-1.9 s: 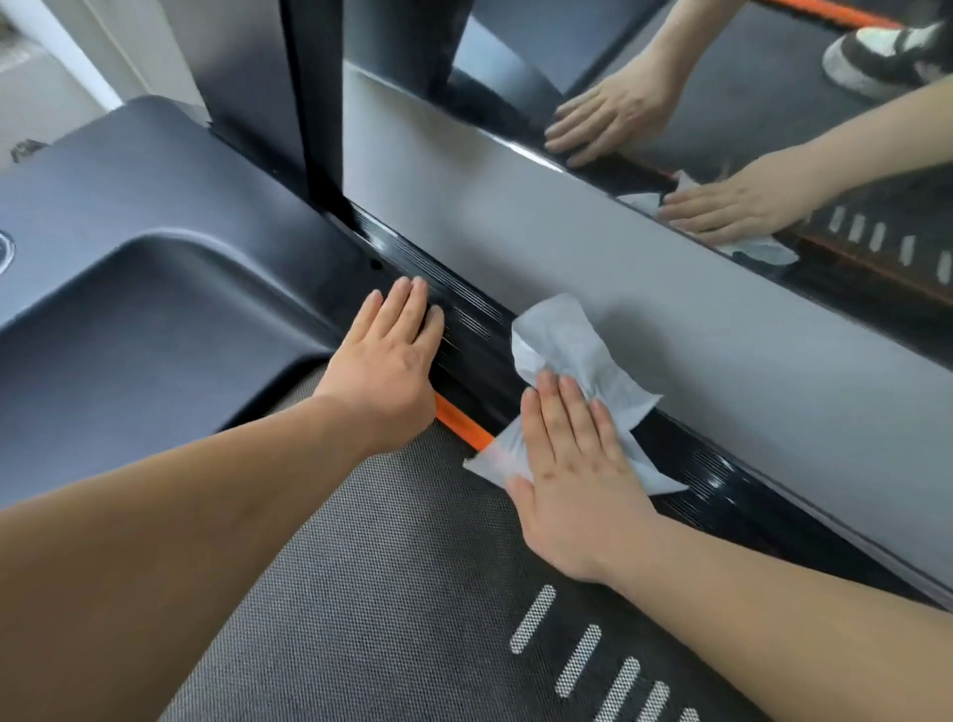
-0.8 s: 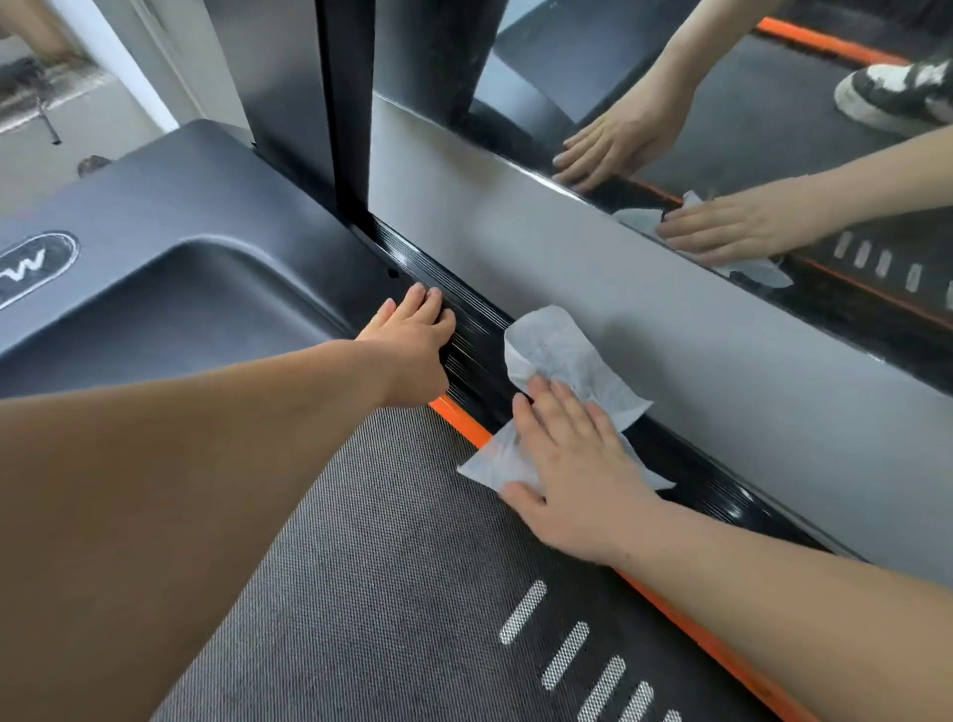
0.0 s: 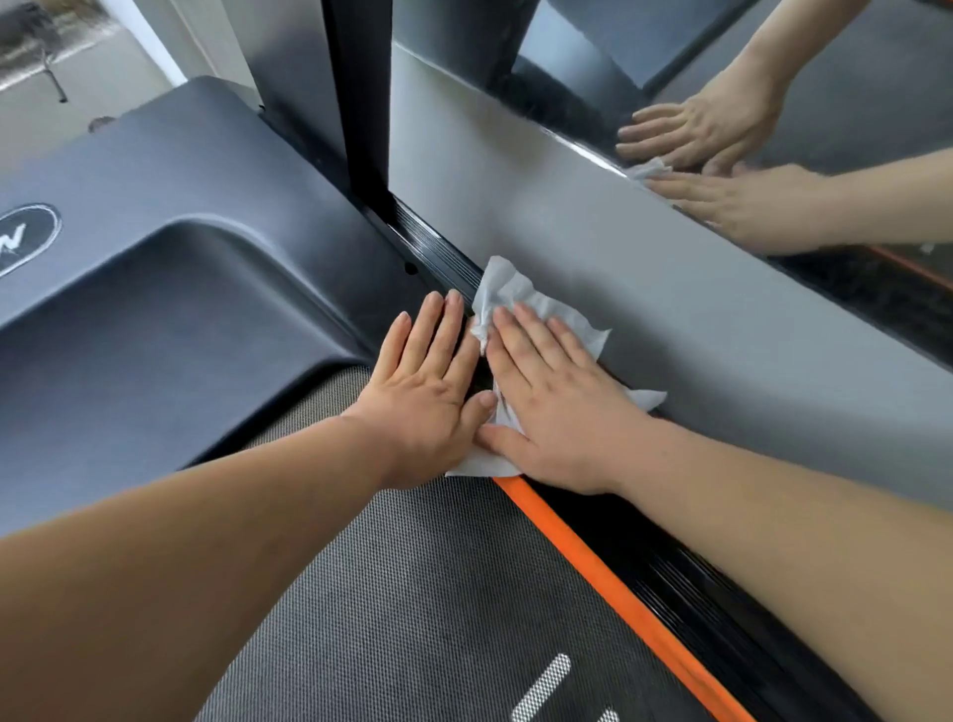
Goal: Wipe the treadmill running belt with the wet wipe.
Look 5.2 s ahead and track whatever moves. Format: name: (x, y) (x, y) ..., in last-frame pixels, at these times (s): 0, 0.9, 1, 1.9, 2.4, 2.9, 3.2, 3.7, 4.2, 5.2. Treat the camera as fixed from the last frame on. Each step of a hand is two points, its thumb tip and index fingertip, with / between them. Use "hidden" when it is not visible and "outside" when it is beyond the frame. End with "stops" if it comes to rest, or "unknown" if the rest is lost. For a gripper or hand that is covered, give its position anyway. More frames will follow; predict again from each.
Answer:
crumpled white wet wipe: (536, 369) (630, 435) (672, 472) (542, 388) (810, 633) outside (771, 566) (799, 612) outside outside
left hand: (488, 386)/(471, 313) (491, 386)/(470, 314) (494, 382)/(470, 310) (469, 409)/(471, 339) (685, 503)/(705, 460) (792, 601)/(833, 552) (680, 522)/(731, 445) outside/(715, 596) outside/(817, 618) outside
right hand: (484, 417)/(495, 329) (648, 418)/(640, 446) (687, 466)/(689, 478) (478, 432)/(505, 350) (716, 687)/(764, 572) outside/(910, 703) (685, 600)/(719, 499) (738, 717)/(733, 570) outside outside

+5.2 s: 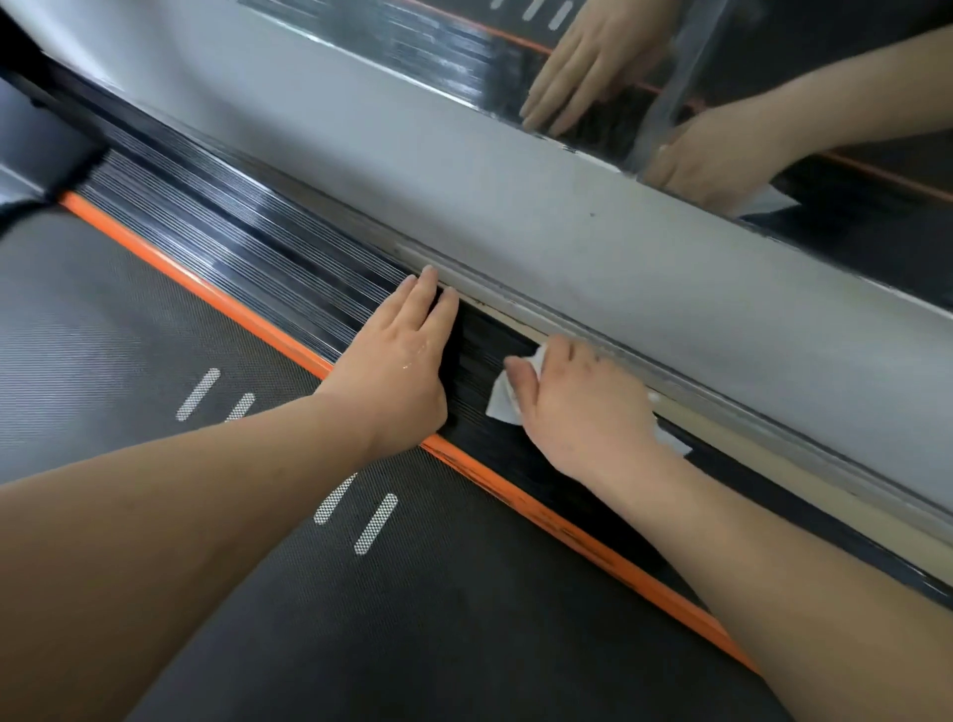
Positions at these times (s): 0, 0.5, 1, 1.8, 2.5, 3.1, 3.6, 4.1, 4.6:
crumpled white wet wipe: (543, 395) (396, 300) (616, 440) (427, 332) (698, 513) (725, 591) (735, 554) (952, 694) (793, 595)
left hand: (424, 366)/(444, 277) (321, 380)/(317, 286) (468, 362)/(505, 276) (319, 381)/(320, 279) (541, 435)/(561, 328) (623, 457)/(692, 371) (611, 490)/(686, 403) (807, 649)/(782, 525) (733, 611)/(747, 508)
right hand: (514, 359)/(554, 362) (361, 292)/(421, 294) (544, 457)/(596, 388) (361, 389)/(389, 306) (622, 571)/(665, 479) (783, 684)/(801, 520) (681, 606)/(711, 494) outside/(913, 623) (724, 640)/(762, 522)

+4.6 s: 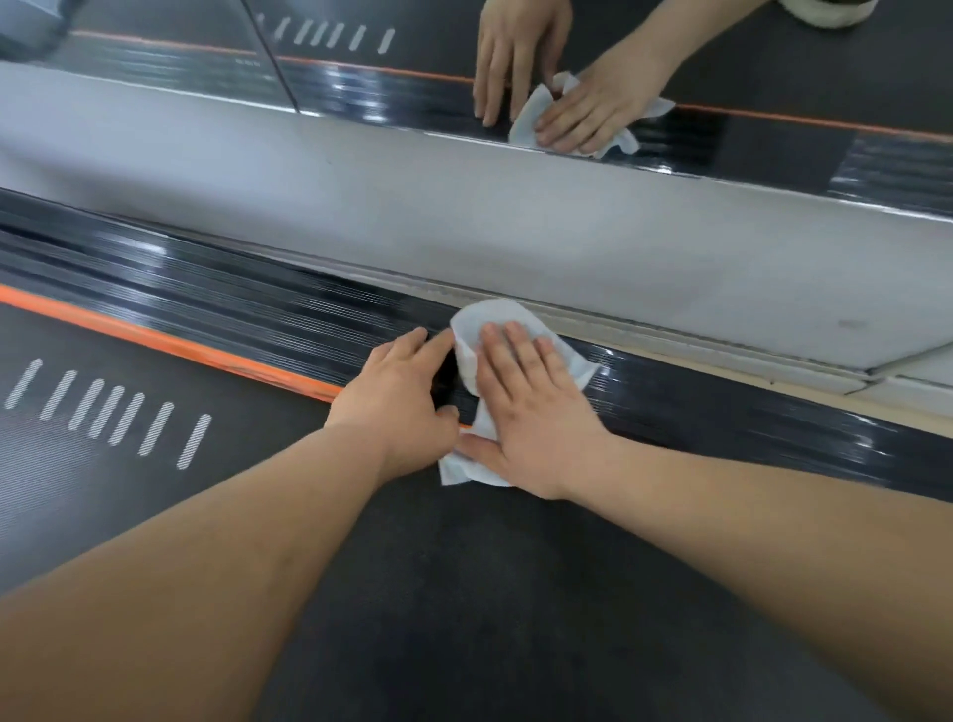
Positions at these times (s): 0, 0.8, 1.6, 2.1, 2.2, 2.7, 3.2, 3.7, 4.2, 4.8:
crumpled white wet wipe: (506, 384) (692, 433) (598, 347) (880, 410) (810, 432) (770, 454) outside outside outside outside
left hand: (453, 403)/(457, 331) (605, 386)/(607, 314) (590, 404)/(587, 335) (734, 443)/(745, 371) (705, 441)/(716, 366) (726, 425)/(760, 350) (850, 500)/(886, 420) outside outside outside
right hand: (456, 428)/(480, 343) (656, 457)/(674, 382) (605, 328)/(603, 354) (880, 399)/(883, 418) (810, 413)/(822, 401) (766, 498)/(771, 430) (917, 499)/outside outside outside outside

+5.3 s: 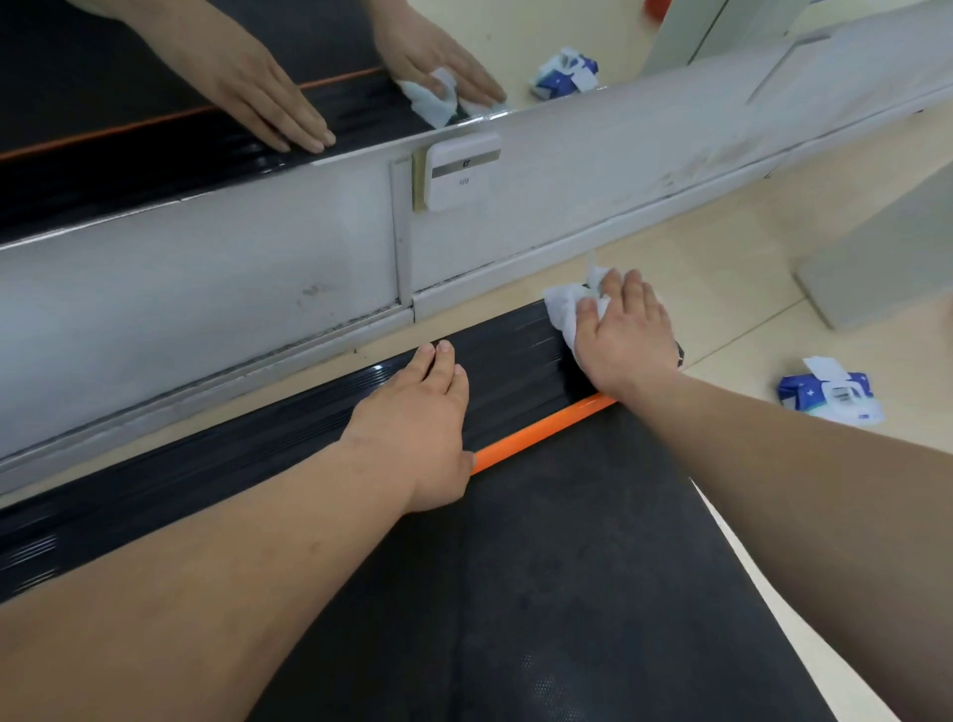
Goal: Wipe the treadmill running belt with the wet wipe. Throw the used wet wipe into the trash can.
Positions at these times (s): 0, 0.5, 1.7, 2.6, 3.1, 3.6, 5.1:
crumpled white wet wipe: (584, 308) (605, 355) outside (6, 602) (222, 519) (409, 520) outside
left hand: (478, 445)/(463, 351) (458, 447)/(459, 355) outside outside outside outside outside
right hand: (595, 302)/(624, 281) (572, 367)/(621, 349) outside (25, 667)/outside (239, 584)/(186, 498) (460, 558)/(434, 551) outside

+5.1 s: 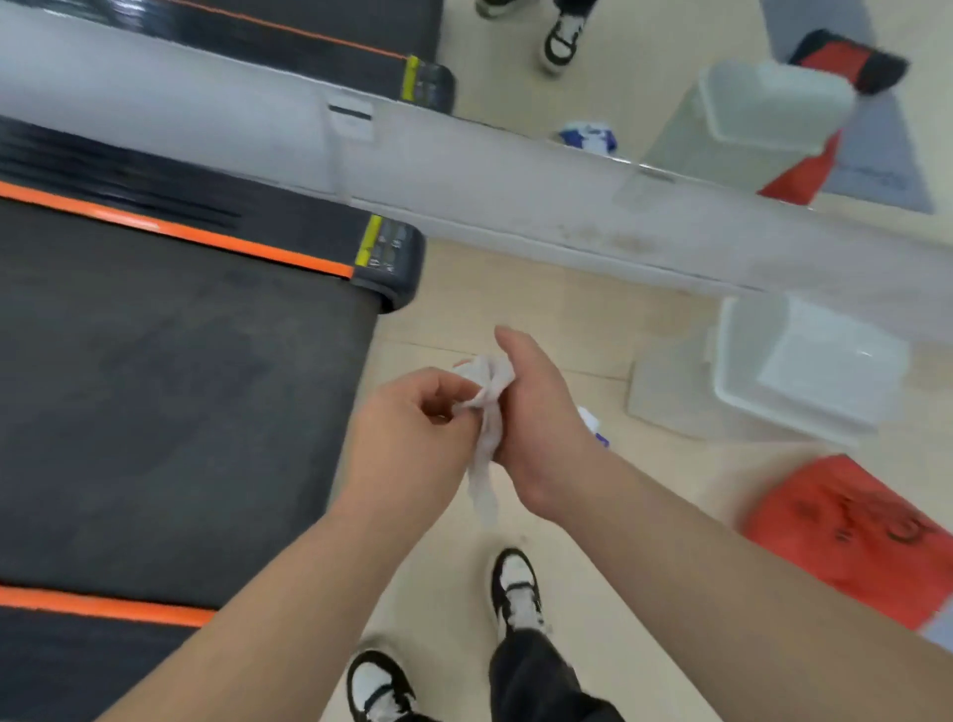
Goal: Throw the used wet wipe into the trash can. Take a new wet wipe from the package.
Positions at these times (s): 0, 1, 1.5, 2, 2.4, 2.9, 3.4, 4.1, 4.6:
crumpled white wet wipe: (484, 409) (942, 382) (843, 371) (817, 376) (858, 384) hidden hidden hidden hidden
white trash can swing lid: (834, 359) (834, 359) (845, 339) (851, 340) (851, 341) (829, 356) (829, 356) hidden hidden
blue and white wet wipe package: (593, 429) (593, 429) (593, 429) (593, 429) (593, 429) (593, 429) (593, 429) (569, 442) (563, 432)
left hand: (476, 412)/(488, 398) (916, 443)/(915, 392) (814, 401)/(813, 378) (834, 399)/(790, 407) (872, 421)/(851, 416) (817, 463)/(797, 447) (643, 502)/(627, 483) (569, 454)/(573, 449) (573, 433)/(563, 432)
right hand: (492, 337)/(457, 379) outside/(948, 418) (885, 408)/(855, 382) (924, 384)/(903, 359) (917, 388)/(899, 345) (863, 414)/(839, 369) (665, 461)/(661, 471) (574, 463)/(586, 436) (569, 453)/(569, 416)

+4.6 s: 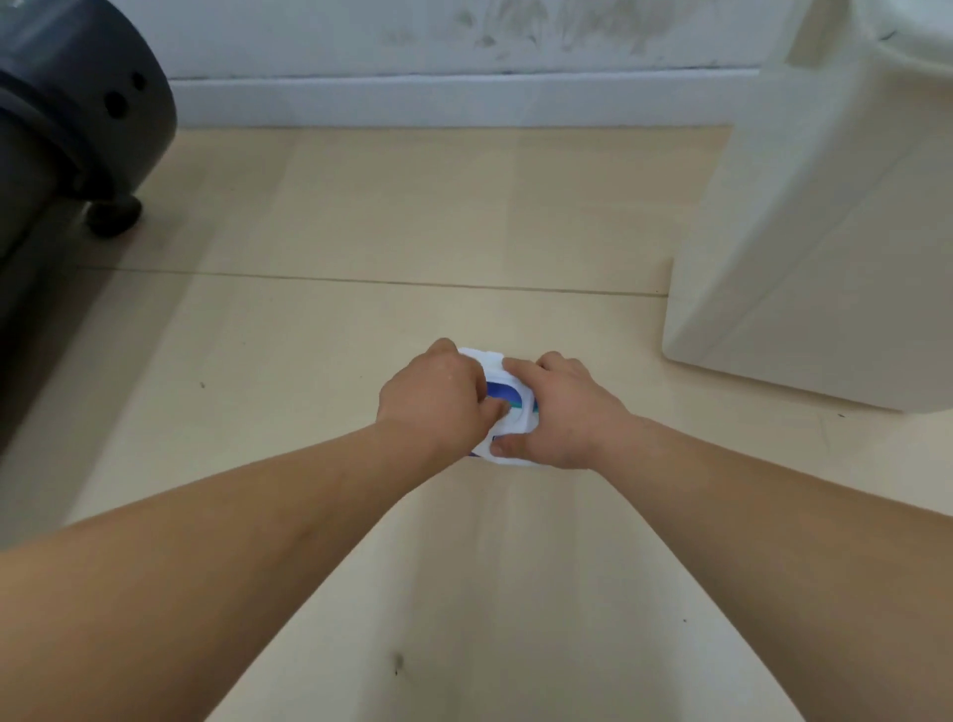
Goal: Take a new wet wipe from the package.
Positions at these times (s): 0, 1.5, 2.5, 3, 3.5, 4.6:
blue and white wet wipe package: (499, 406) (492, 416) (494, 419) (489, 415) (494, 422) (472, 430)
folded white wet wipe: hidden hidden hidden (486, 396) (486, 386) (448, 325)
left hand: (494, 395)/(478, 400) (456, 383)/(458, 376) (450, 412)/(479, 379) (467, 375)/(464, 378) (459, 369)/(472, 372) (409, 278)/(419, 305)
right hand: (493, 445)/(500, 366) (481, 446)/(479, 371) (462, 446)/(481, 385) (469, 442)/(482, 381) (499, 410)/(496, 391) (486, 414)/(482, 374)

